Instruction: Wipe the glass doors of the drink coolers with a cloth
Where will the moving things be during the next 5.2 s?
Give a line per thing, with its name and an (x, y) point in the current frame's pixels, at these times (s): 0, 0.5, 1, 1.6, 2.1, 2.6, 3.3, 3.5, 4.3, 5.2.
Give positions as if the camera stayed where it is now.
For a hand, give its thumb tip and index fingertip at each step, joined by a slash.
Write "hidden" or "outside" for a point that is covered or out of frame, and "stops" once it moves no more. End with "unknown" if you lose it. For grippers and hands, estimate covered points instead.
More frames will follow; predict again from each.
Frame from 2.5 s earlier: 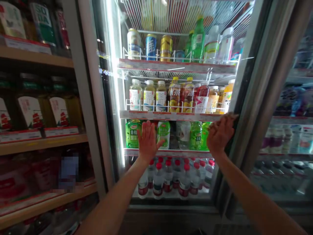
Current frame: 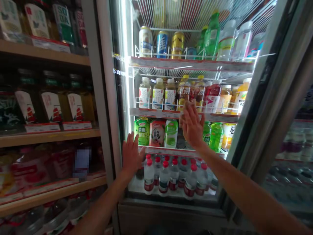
small beige cloth: (186, 110) (160, 116) (128, 118) (140, 136) (176, 149) (202, 152) (239, 150) (230, 128) (229, 112) (244, 115)
left hand: (145, 148)/(142, 136) (133, 156)/(132, 144) (116, 165)/(115, 152) (124, 162)/(124, 149) (159, 160)/(160, 146) (183, 165)/(187, 152) (188, 164)/(191, 150) (185, 160)/(188, 147) (173, 152)/(171, 137) (173, 152)/(170, 138)
right hand: (181, 126)/(180, 114) (161, 135)/(153, 126) (135, 135)/(125, 129) (147, 149)/(138, 143) (182, 156)/(172, 150) (204, 158)/(197, 149) (232, 156)/(239, 146) (221, 143)/(226, 132) (214, 128)/(220, 115) (228, 130)/(235, 117)

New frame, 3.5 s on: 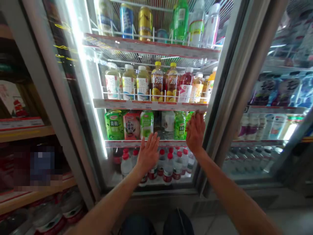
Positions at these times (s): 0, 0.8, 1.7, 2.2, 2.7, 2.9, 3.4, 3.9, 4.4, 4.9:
small beige cloth: (196, 116) (194, 100) (207, 104) (184, 102) (184, 109) (167, 142) (145, 137) (124, 130) (93, 113) (106, 127)
left hand: (158, 150)/(160, 138) (146, 144)/(142, 129) (146, 144)/(142, 130) (145, 144)/(141, 130) (146, 145)/(142, 131) (145, 145)/(142, 131) (125, 140)/(117, 125) (109, 147)/(103, 132) (85, 153)/(77, 138) (79, 158)/(71, 143)
right hand: (189, 131)/(192, 120) (182, 117)/(185, 104) (195, 119)/(200, 106) (179, 122)/(176, 109) (179, 128)/(177, 116) (173, 145)/(164, 137) (153, 143)/(140, 137) (133, 140)/(119, 133) (105, 132)/(89, 123) (114, 143)/(99, 135)

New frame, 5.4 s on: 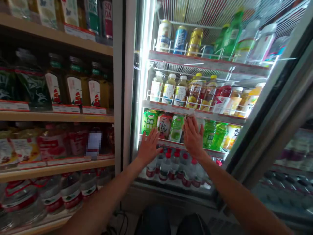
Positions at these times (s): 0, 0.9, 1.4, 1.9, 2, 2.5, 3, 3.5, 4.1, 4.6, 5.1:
small beige cloth: (189, 120) (238, 130) (251, 136) (228, 120) (221, 120) (196, 108) (178, 111) (154, 113) (174, 127) (172, 119) (172, 109)
left hand: (162, 148)/(160, 133) (194, 153)/(194, 138) (200, 149)/(202, 134) (221, 135)/(228, 125) (215, 131)/(224, 123) (196, 119)/(199, 107) (178, 124)/(181, 114) (161, 126)/(160, 116) (171, 136)/(175, 128) (171, 130)/(174, 121) (173, 122)/(174, 110)
right hand: (184, 137)/(183, 125) (226, 144)/(234, 133) (238, 139)/(249, 129) (234, 133)/(244, 120) (239, 129)/(252, 117) (222, 125)/(233, 115) (219, 126)/(230, 116) (218, 126)/(229, 117) stops

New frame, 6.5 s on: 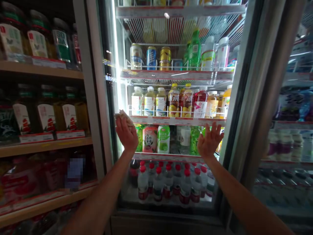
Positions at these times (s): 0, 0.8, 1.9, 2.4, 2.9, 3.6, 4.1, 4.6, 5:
small beige cloth: (124, 119) (160, 143) (148, 153) (148, 136) (165, 118) (150, 96) (179, 109) (189, 124) (180, 121)
left hand: (138, 127)/(132, 117) (156, 152)/(159, 143) (145, 161)/(148, 153) (146, 145)/(148, 136) (160, 127)/(164, 117) (160, 111)/(158, 98) (180, 127)/(184, 117) (187, 136)/(188, 123) (165, 140)/(159, 125)
right hand: (201, 135)/(206, 124) (201, 135)/(208, 123) (177, 147)/(176, 136) (177, 147)/(177, 136) (186, 139)/(188, 126) (205, 137)/(208, 124) (210, 141)/(215, 129) (194, 144)/(194, 131) (179, 132)/(179, 121)

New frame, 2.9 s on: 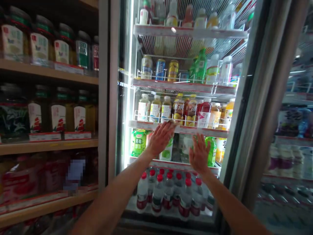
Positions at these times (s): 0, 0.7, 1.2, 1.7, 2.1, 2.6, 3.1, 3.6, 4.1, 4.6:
small beige cloth: (171, 125) (159, 104) (184, 118) (193, 133) (185, 129) (187, 140) (184, 150) (212, 155) (195, 158) (190, 160)
left hand: (165, 134)/(170, 125) (166, 119)/(166, 107) (185, 135)/(189, 126) (191, 144)/(192, 132) (169, 148)/(164, 132) (171, 151)/(166, 136) (169, 156)/(165, 141) (172, 158)/(165, 141) (170, 162)/(166, 147) (168, 168)/(165, 152)
right hand: (190, 147)/(193, 135) (208, 146)/(212, 134) (213, 151)/(218, 139) (198, 154)/(199, 141) (183, 140)/(184, 130) (184, 152)/(184, 143) (186, 161)/(185, 151) (204, 164)/(207, 154) (194, 169)/(194, 159) (189, 173)/(189, 162)

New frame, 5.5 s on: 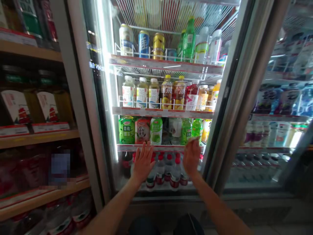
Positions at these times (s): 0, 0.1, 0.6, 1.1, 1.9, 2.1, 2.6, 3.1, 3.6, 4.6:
small beige cloth: (192, 142) (171, 143) (166, 140) (160, 143) (152, 140) (145, 145) (134, 135) (115, 134) (112, 110) (164, 115)
left hand: (156, 160)/(153, 146) (154, 159)/(152, 147) (149, 157)/(147, 144) (147, 155)/(145, 141) (138, 158)/(135, 145) (131, 157)/(128, 145) (118, 155)/(113, 142) (105, 156)/(101, 142) (96, 150)/(93, 135) (149, 124)/(147, 108)
right hand: (185, 152)/(187, 142) (174, 155)/(170, 146) (166, 152)/(163, 143) (163, 153)/(157, 145) (156, 152)/(148, 145) (151, 153)/(142, 147) (139, 147)/(130, 140) (124, 148)/(112, 140) (119, 127)/(107, 118) (168, 126)/(161, 118)

